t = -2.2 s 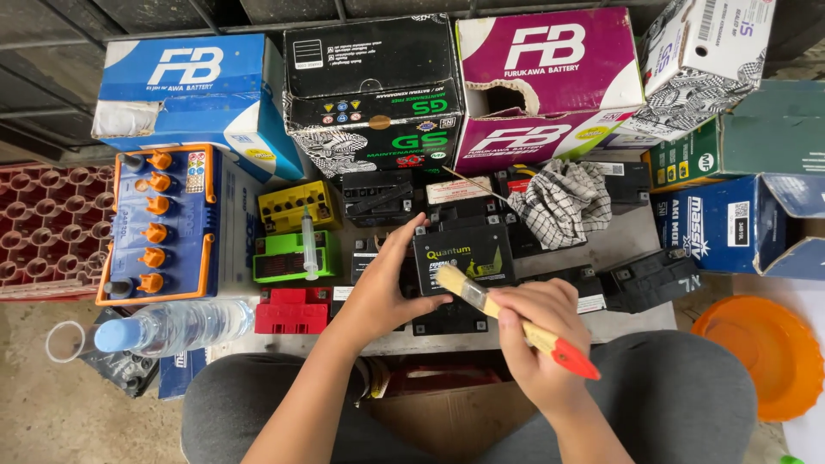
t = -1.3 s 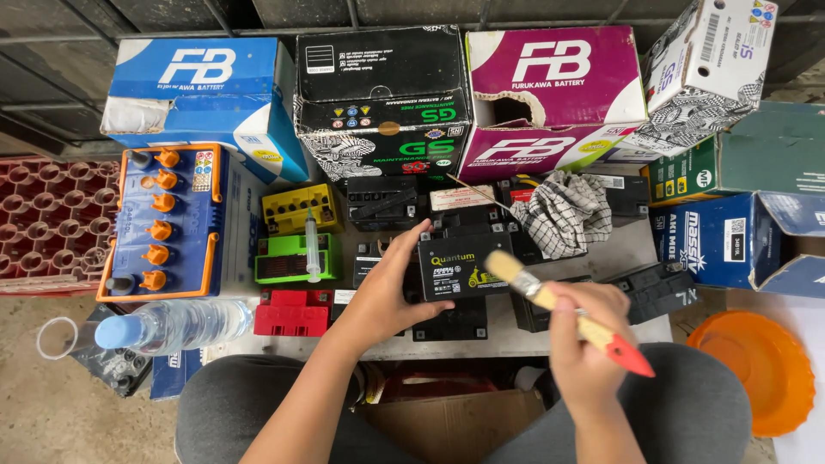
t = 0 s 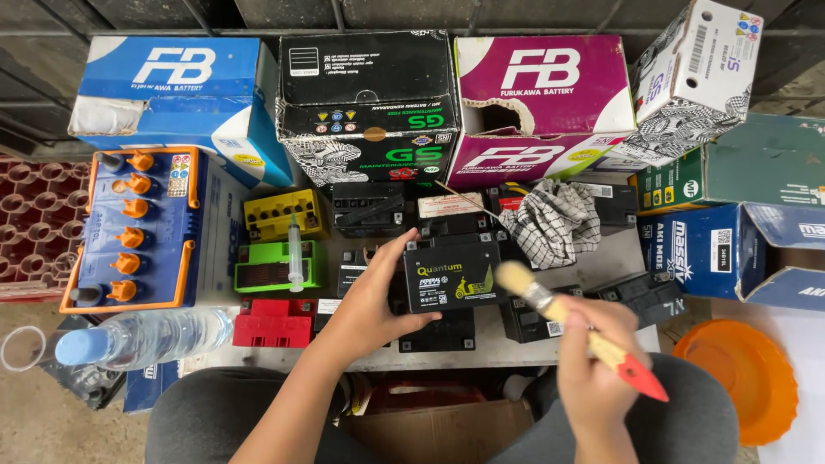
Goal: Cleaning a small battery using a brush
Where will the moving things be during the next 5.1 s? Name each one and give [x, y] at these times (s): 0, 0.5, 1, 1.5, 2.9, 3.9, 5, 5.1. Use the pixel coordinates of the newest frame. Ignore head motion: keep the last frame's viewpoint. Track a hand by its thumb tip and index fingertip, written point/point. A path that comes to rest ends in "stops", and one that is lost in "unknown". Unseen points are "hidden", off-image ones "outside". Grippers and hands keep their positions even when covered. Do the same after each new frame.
wooden paintbrush with red tip: [581, 330] [555, 325] [546, 286] [501, 273] [567, 269] [518, 284] [565, 326] [508, 364]
left hand: [435, 319]/[416, 231] [437, 318]/[416, 231] [432, 319]/[414, 226] [435, 316]/[414, 229] [434, 316]/[413, 229] [430, 319]/[412, 225] [434, 320]/[408, 227] [414, 303]/[405, 230]
right hand: [575, 313]/[565, 304] [550, 316]/[548, 302] [533, 275]/[535, 272] [488, 267]/[473, 258] [561, 255]/[554, 245] [507, 276]/[498, 268] [558, 321]/[551, 300] [495, 361]/[488, 342]

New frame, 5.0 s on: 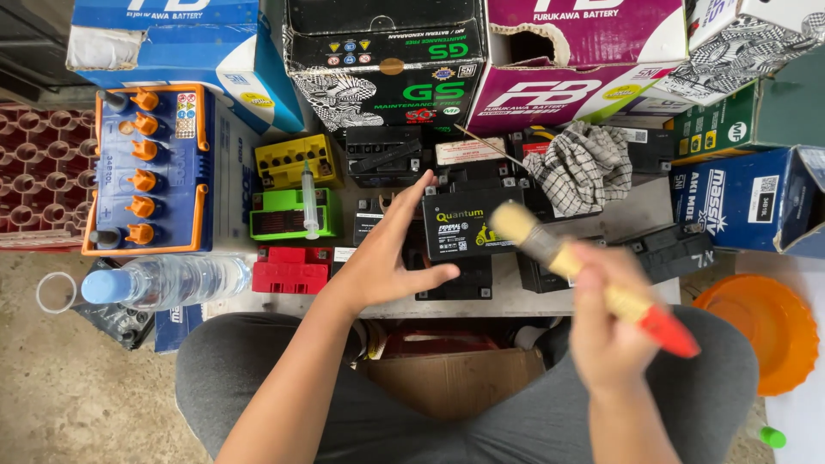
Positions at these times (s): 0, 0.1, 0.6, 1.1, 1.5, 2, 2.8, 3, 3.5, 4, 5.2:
wooden paintbrush with red tip: [594, 277] [532, 314] [624, 277] [587, 273] [586, 274] [579, 289] [589, 233] [533, 205] [546, 197] [552, 204] [575, 191]
left hand: [456, 271]/[429, 175] [436, 253]/[426, 177] [449, 265]/[425, 178] [453, 264]/[427, 177] [455, 267]/[428, 178] [454, 265]/[428, 177] [450, 261]/[426, 179] [452, 261]/[428, 178] [454, 263]/[428, 174] [455, 265]/[429, 176] [456, 258]/[433, 178]
right hand: [587, 272]/[580, 251] [518, 311]/[512, 292] [621, 265]/[607, 254] [581, 266]/[567, 253] [585, 268]/[570, 255] [573, 283]/[566, 265] [569, 225]/[550, 213] [509, 196]/[498, 201] [531, 189]/[521, 188] [540, 204]/[535, 198] [561, 185]/[548, 186]

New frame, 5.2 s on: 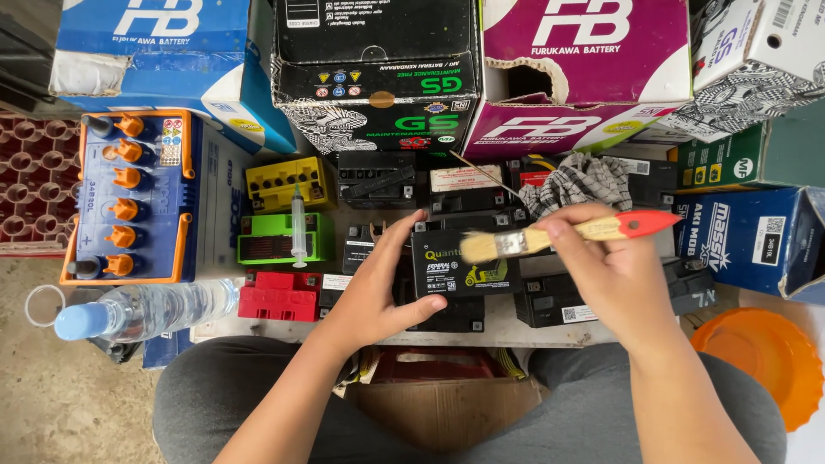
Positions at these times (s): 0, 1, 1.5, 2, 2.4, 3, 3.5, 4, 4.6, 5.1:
wooden paintbrush with red tip: [569, 235] [565, 234] [541, 242] [536, 200] [580, 202] [581, 205] [603, 201] [582, 205] [597, 196] [559, 215]
right hand: [553, 228]/[541, 228] [545, 227]/[535, 224] [525, 235]/[512, 237] [515, 198]/[505, 203] [562, 196]/[555, 192] [568, 194]/[555, 193] [587, 194]/[580, 186] [561, 201]/[550, 194] [576, 189]/[566, 183] [548, 210]/[534, 206]

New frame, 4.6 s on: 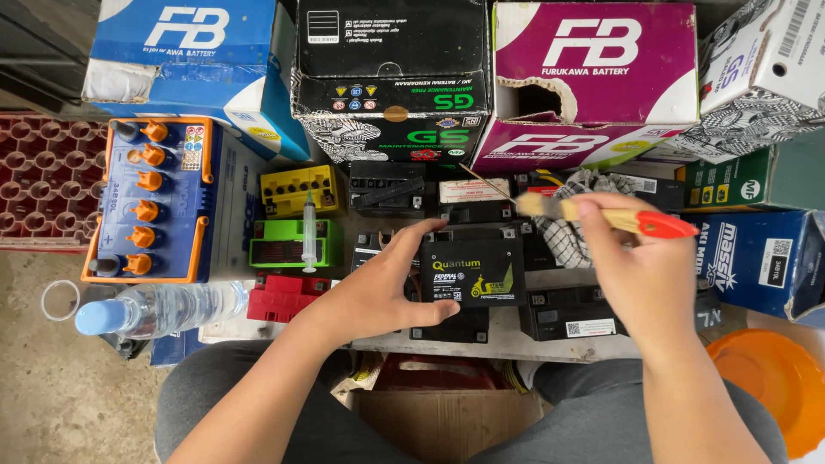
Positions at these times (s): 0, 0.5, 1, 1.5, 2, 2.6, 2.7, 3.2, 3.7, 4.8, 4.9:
wooden paintbrush with red tip: [606, 217] [567, 234] [518, 255] [521, 260] [536, 256] [540, 258] [569, 242] [576, 250] [616, 250] [598, 259] [611, 253]
left hand: [452, 311]/[442, 223] [454, 311]/[443, 222] [454, 310]/[444, 222] [452, 314]/[442, 223] [458, 317]/[443, 222] [452, 324]/[442, 226] [452, 323]/[443, 223] [451, 323]/[441, 225] [452, 322]/[441, 226] [497, 312]/[491, 224] [499, 315]/[490, 222]
right hand: [585, 209]/[575, 202] [557, 228]/[543, 224] [503, 254]/[491, 244] [508, 263]/[499, 250] [526, 253]/[512, 253] [528, 257]/[518, 252] [552, 242]/[544, 233] [561, 251]/[550, 245] [597, 252]/[580, 247] [579, 263]/[564, 264] [595, 256]/[577, 259]

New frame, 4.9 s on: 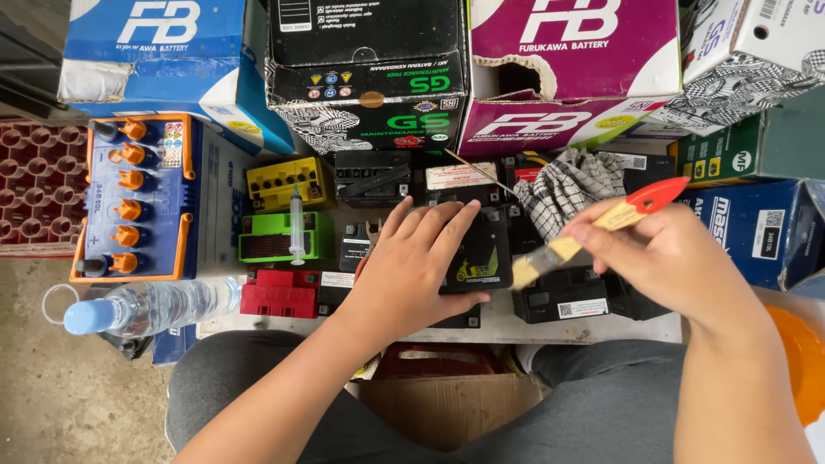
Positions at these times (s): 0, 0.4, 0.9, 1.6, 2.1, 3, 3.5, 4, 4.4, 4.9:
wooden paintbrush with red tip: [597, 229] [603, 219] [653, 176] [592, 226] [563, 214] [556, 240] [554, 242] [567, 223] [555, 242] [546, 239]
left hand: [488, 297]/[474, 203] [495, 294]/[476, 204] [501, 305]/[483, 211] [472, 305]/[437, 207] [469, 304]/[428, 207] [474, 305]/[448, 200] stops
right hand: [581, 233]/[564, 237] [583, 223]/[568, 219] [637, 162]/[629, 170] [585, 224]/[568, 227] [556, 217]/[543, 205] [549, 236]/[537, 233] [548, 241]/[536, 234] [561, 229]/[548, 217] [550, 242]/[539, 236] [541, 242]/[529, 232]

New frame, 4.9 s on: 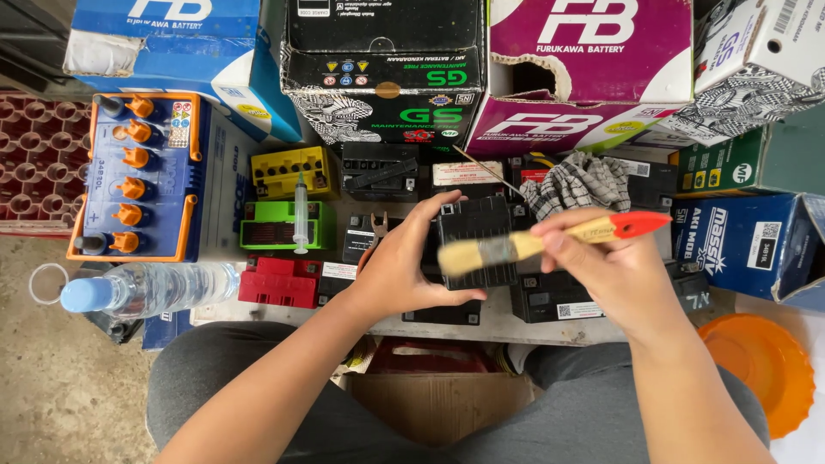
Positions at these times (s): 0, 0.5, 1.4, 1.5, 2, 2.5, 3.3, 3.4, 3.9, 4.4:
wooden paintbrush with red tip: [554, 240] [578, 232] [612, 225] [610, 231] [608, 208] [603, 203] [595, 206] [594, 207] [594, 214] [592, 223]
right hand: [549, 242]/[537, 232] [574, 232]/[562, 223] [611, 218]/[597, 216] [609, 225]/[595, 229] [607, 200]/[594, 200] [603, 193]/[592, 193] [598, 195]/[582, 195] [596, 197]/[583, 196] [594, 204]/[579, 203] [591, 212]/[574, 213]

